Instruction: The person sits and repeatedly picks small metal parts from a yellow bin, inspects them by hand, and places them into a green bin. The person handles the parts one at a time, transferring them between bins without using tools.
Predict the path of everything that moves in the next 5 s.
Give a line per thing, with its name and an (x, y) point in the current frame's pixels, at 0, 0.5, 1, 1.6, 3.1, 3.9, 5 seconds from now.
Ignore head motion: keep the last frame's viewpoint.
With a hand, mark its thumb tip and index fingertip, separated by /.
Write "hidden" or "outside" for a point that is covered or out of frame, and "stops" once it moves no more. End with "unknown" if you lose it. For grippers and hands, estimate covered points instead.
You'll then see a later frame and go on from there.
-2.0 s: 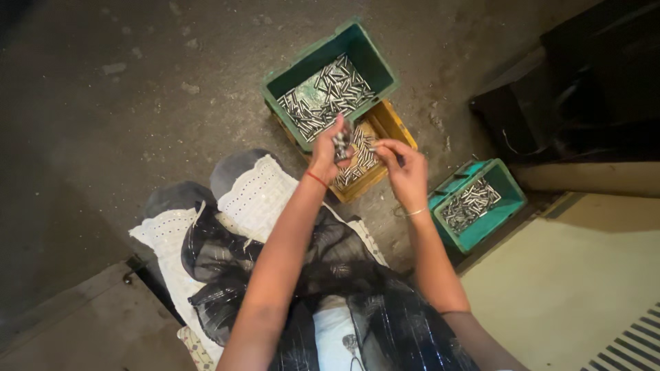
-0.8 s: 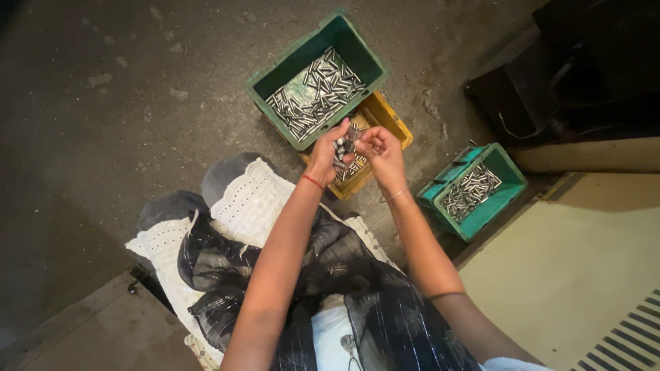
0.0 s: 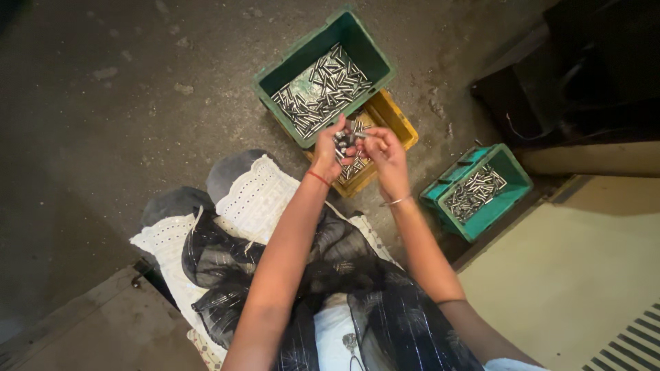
small flat metal gauge: (348, 131) (356, 132) (347, 128) (362, 132) (352, 125) (350, 123) (329, 109)
handful of steel pins: (342, 144) (347, 146) (342, 144) (351, 147) (344, 140) (344, 139) (333, 129)
left hand: (340, 114)/(345, 132) (350, 117)/(352, 134) (341, 112)/(347, 128) (356, 117)/(359, 134) (344, 111)/(350, 129) (340, 111)/(346, 127) (315, 103)/(330, 115)
right hand: (367, 140)/(365, 131) (367, 141)/(367, 135) (357, 154)/(371, 126) (370, 143)/(374, 134) (361, 138)/(361, 131) (345, 144)/(352, 135) (349, 151)/(357, 142)

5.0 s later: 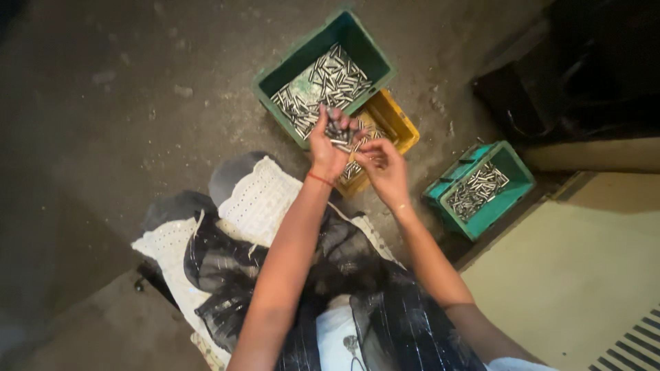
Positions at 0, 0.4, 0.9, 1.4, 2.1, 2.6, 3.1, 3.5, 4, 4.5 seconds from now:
small flat metal gauge: (333, 113) (348, 125) (358, 127) (342, 120) (349, 126) (345, 121) (351, 124) (350, 123) (356, 126) (344, 121)
handful of steel pins: (337, 133) (342, 145) (350, 146) (342, 139) (346, 141) (347, 134) (347, 135) (347, 136) (351, 138) (348, 131)
left hand: (319, 107)/(335, 119) (336, 108)/(346, 125) (351, 113)/(359, 128) (327, 107)/(341, 124) (340, 112)/(355, 122) (331, 105)/(353, 120) (341, 106)/(360, 123) (340, 102)/(362, 117) (347, 109)/(364, 120) (329, 106)/(364, 116)
right hand: (354, 155)/(363, 146) (367, 143)/(361, 135) (369, 135)/(369, 130) (348, 148)/(361, 141) (357, 140)/(355, 133) (346, 155)/(348, 140) (354, 146)/(358, 136) (363, 137)/(360, 127) (363, 136)/(363, 126) (358, 134)/(368, 127)

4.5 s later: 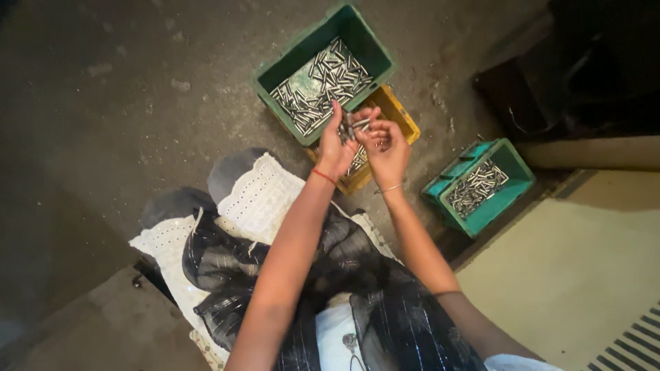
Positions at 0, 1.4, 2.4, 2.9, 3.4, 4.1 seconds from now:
small flat metal gauge: (346, 118) (350, 121) (351, 121) (362, 126) (367, 120) (356, 121)
left hand: (331, 103)/(366, 113) (340, 101)/(369, 111) (341, 105)/(361, 114) (352, 109)/(367, 118) (350, 108)/(382, 114) (342, 107)/(365, 116)
right hand: (360, 133)/(370, 125) (365, 125)/(362, 117) (362, 134)/(361, 126) (372, 140)/(371, 134) (357, 139)/(371, 122) (370, 132)/(362, 129)

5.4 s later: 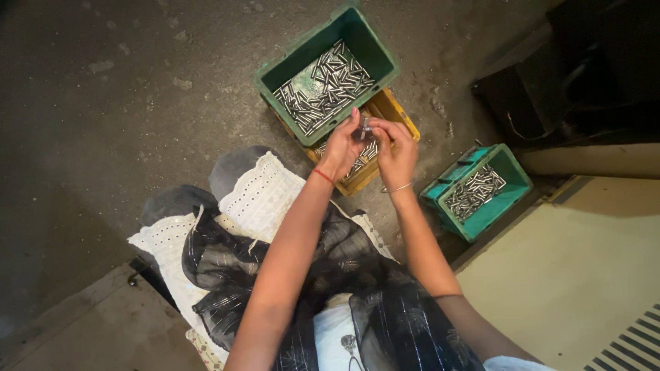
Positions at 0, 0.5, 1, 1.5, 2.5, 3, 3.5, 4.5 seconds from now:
small flat metal gauge: (363, 125) (305, 93) (286, 92) (284, 91) (296, 94) (292, 92) (286, 76) hidden
handful of steel pins: hidden hidden hidden hidden hidden (311, 119) (325, 87) (310, 91)
left hand: (354, 109)/(365, 115) (286, 84)/(306, 87) (266, 82)/(286, 88) (263, 85)/(281, 92) (274, 83)/(296, 87) (269, 83)/(286, 91) (267, 75)/(279, 75) (299, 87)/(319, 76)
right hand: (376, 129)/(374, 123) (366, 164)/(372, 142) (306, 102)/(352, 66) (302, 137)/(286, 117) (280, 118)/(281, 95) (277, 96)/(272, 104) (334, 48)/(319, 62) (295, 72)/(301, 67)

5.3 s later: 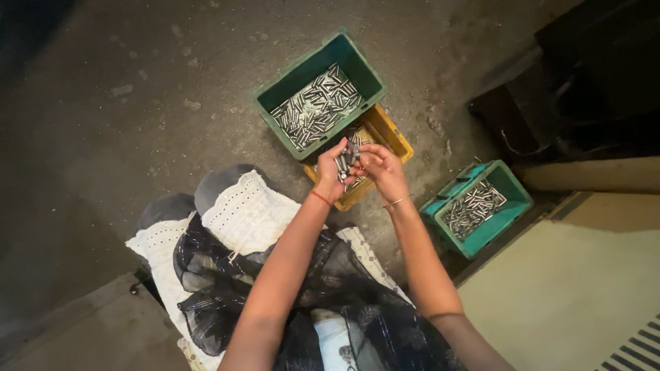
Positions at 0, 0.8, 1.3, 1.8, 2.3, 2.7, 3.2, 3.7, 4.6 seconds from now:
left hand: (341, 138)/(351, 151) (342, 134)/(349, 144) (338, 131)/(350, 139) (346, 133)/(355, 143) (351, 136)/(359, 145) (345, 133)/(354, 137) (351, 137)/(358, 149) (354, 137)/(359, 148) (339, 135)/(347, 146)
right hand: (361, 155)/(358, 146) (353, 165)/(360, 154) (356, 158)/(350, 152) (366, 151)/(367, 140) (367, 151)/(366, 145) (351, 163)/(359, 137) (369, 155)/(369, 140) (371, 160)/(373, 150) (343, 178)/(345, 161)

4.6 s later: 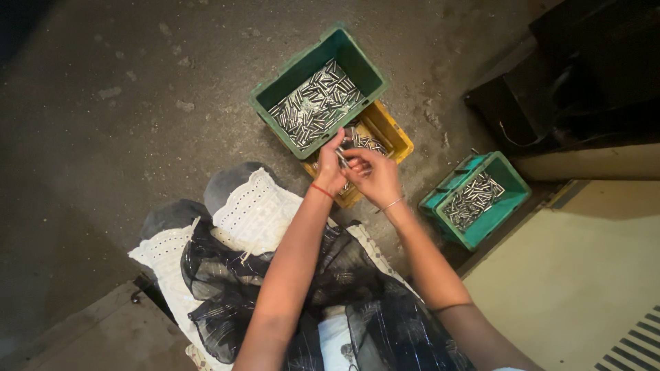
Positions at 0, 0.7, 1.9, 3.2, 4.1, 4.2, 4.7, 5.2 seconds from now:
small flat metal gauge: (343, 142) (361, 144) (344, 131) (340, 131) (344, 133) (346, 134) (348, 135) (354, 140)
handful of steel pins: (342, 160) (350, 156) (338, 150) (336, 147) (341, 152) (341, 153) stops
left hand: (338, 130)/(347, 141) (350, 130)/(362, 141) (335, 121)/(342, 129) (330, 120)/(338, 129) (333, 121)/(341, 129) (332, 121)/(343, 128) (320, 120)/(347, 129) (345, 125)/(353, 135)
right hand: (345, 173)/(347, 156) (370, 147)/(366, 140) (367, 152)/(365, 148) (363, 156)/(368, 141) (342, 163)/(342, 145) (343, 167)/(342, 142) (345, 164)/(342, 147) (362, 142)/(363, 135)

